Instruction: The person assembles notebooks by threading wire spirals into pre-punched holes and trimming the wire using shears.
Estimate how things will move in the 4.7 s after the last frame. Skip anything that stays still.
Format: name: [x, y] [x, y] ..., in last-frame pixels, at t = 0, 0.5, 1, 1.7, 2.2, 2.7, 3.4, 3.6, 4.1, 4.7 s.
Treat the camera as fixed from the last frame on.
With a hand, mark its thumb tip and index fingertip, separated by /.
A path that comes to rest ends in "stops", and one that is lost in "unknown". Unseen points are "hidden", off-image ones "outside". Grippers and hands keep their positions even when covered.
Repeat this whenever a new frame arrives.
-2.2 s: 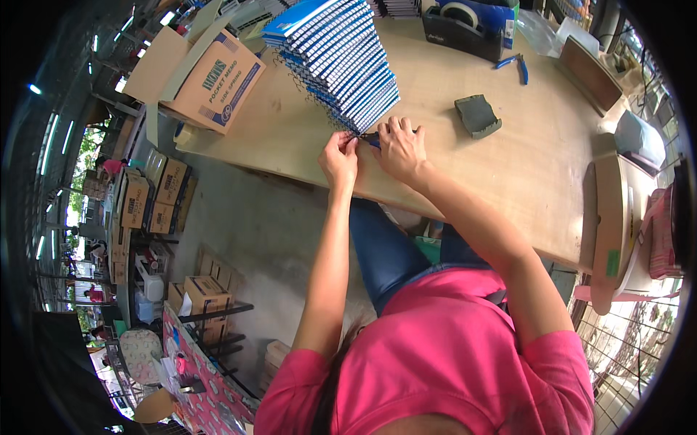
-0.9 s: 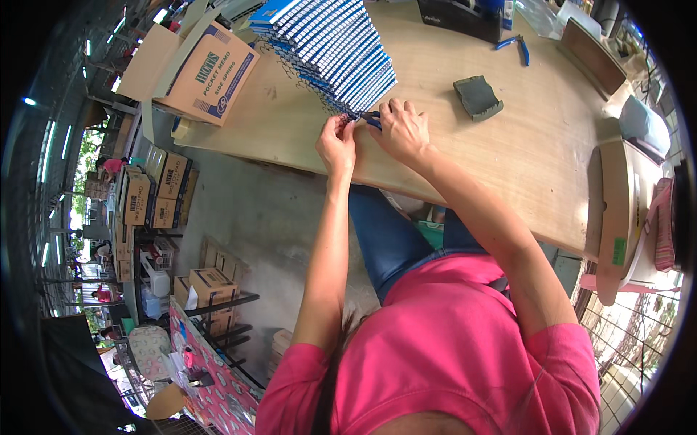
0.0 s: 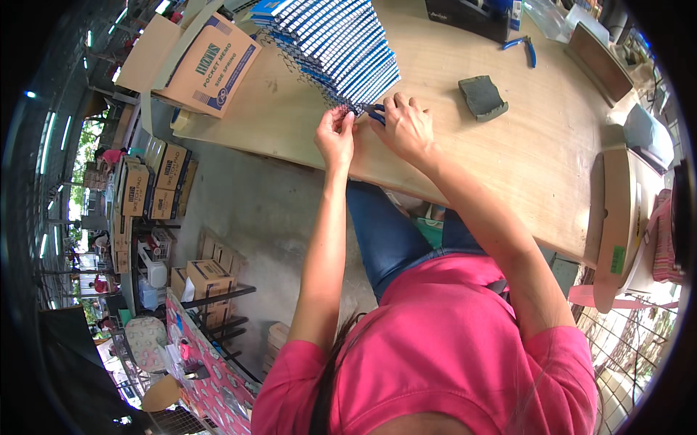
blue-handled wire cutters: [372, 111] [373, 115] [370, 111] [370, 107] [369, 108] [367, 103] [366, 103] [363, 104] [360, 101] [356, 101]
left hand: [350, 112]/[346, 108] [348, 113]/[345, 107] [346, 110]/[344, 104] [344, 104]/[343, 101] [345, 105]/[344, 102] [344, 108]/[340, 101] [340, 104]/[336, 99] [339, 102]/[336, 100] stops
right hand: [374, 123]/[390, 107] [374, 126]/[390, 116] [368, 124]/[385, 113] [370, 120]/[389, 102] [368, 115]/[385, 109] [367, 116]/[386, 98] [364, 114]/[384, 97] [360, 115]/[380, 99] [361, 112]/[383, 95] [357, 114]/[376, 95]

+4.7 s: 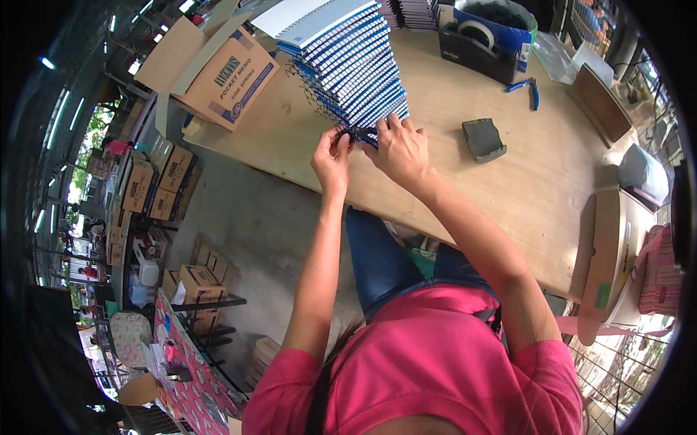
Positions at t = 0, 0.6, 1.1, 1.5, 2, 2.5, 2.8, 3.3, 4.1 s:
blue-handled wire cutters: [366, 134] [371, 130] [373, 129] [367, 127] [366, 127] [454, 114] [555, 134] [437, 108] [373, 118]
bunch of black wire clippings: hidden hidden hidden [340, 130] [340, 132] [382, 149] [466, 8] hidden hidden
left hand: [345, 134]/[343, 128] [342, 132]/[339, 124] [341, 130]/[339, 121] [341, 130]/[339, 121] [343, 130]/[340, 122] [374, 139]/[377, 129] [466, 4]/outside [381, 148]/[357, 133] [342, 119]/[339, 116]
right hand: [366, 146]/[384, 129] [368, 140]/[390, 125] [369, 139]/[392, 122] [363, 136]/[384, 126] [365, 136]/[385, 121] [451, 114]/[449, 121] [570, 130]/[544, 119] [428, 121]/[444, 101] [379, 132]/[391, 110]

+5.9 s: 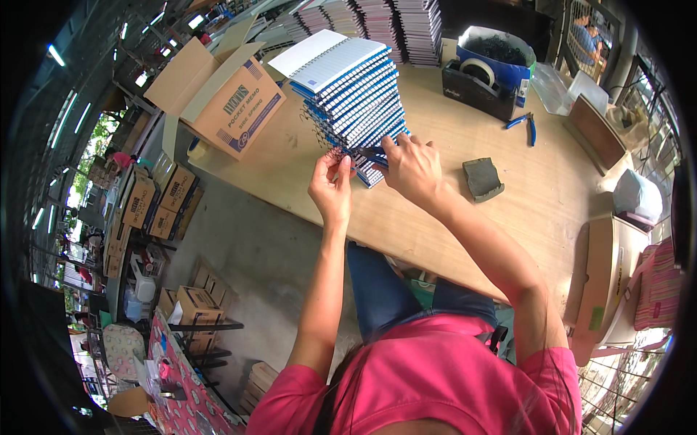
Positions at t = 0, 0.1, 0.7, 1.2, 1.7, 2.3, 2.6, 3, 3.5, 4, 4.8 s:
blue-handled wire cutters: [374, 154] [374, 154] [372, 152] [371, 146] [374, 142] [370, 138] [372, 135] [364, 135] [362, 128] [363, 121] [361, 115]
bunch of black wire clippings: hidden hidden hidden hidden hidden hidden hidden [328, 136] [326, 129] [321, 127] [319, 120]
left hand: [345, 158]/[343, 152] [346, 157]/[343, 152] [345, 156]/[341, 149] [342, 151]/[337, 144] [339, 148]/[337, 143] [333, 145]/[330, 138] [329, 146]/[326, 139] [331, 140]/[329, 134] [328, 135]/[322, 125] [325, 128]/[321, 119] [322, 120]/[322, 115]
right hand: [380, 171]/[392, 150] [381, 171]/[393, 153] [380, 163]/[390, 148] [378, 161]/[390, 141] [380, 159]/[394, 136] [375, 155]/[389, 130] [377, 153]/[391, 127] [372, 155]/[385, 133] [368, 146]/[382, 125] [370, 139]/[385, 112] [367, 136]/[383, 104]

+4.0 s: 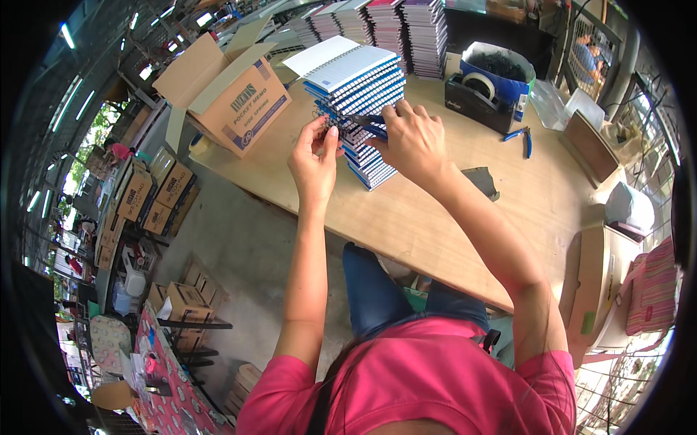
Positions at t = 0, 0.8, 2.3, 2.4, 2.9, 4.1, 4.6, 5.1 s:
blue-handled wire cutters: [370, 124] [369, 118] [417, 117] [384, 124] [365, 115] [369, 102] [400, 96] [580, 178]
left hand: [334, 128]/[331, 119] [332, 120]/[332, 116] [352, 138]/[330, 122] [322, 121]/[304, 107] [329, 111]/[325, 106] [326, 113]/[323, 99] [336, 122]/[332, 109] [513, 61]/[491, 32]
right hand: [376, 142]/[392, 117] [373, 138]/[391, 109] [430, 134]/[444, 116] [388, 139]/[402, 115] [371, 134]/[389, 107] [370, 122]/[393, 96] [405, 105]/[419, 94] [591, 177]/[570, 153]

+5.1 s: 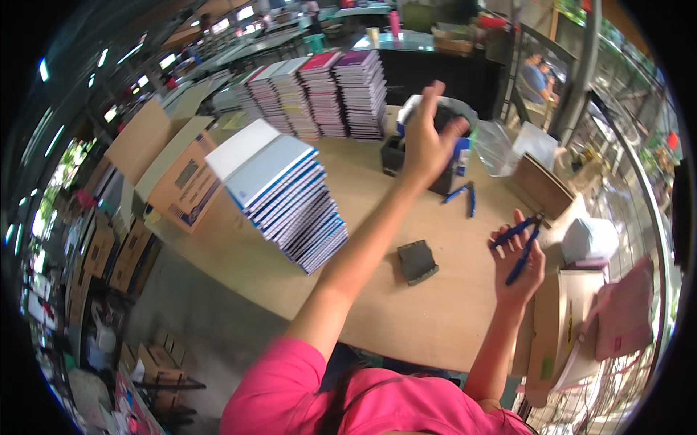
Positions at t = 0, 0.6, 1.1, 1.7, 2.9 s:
blue-handled wire cutters: [523, 239] [360, 245] [274, 228] [279, 234] [281, 237]
left hand: [440, 125]/[414, 93] [233, 188]/[241, 163] [247, 180]/[255, 160] stops
right hand: [535, 239]/[511, 212] [352, 264]/[364, 224] [276, 249]/[288, 214] [274, 252]/[289, 227] [277, 255]/[292, 234]

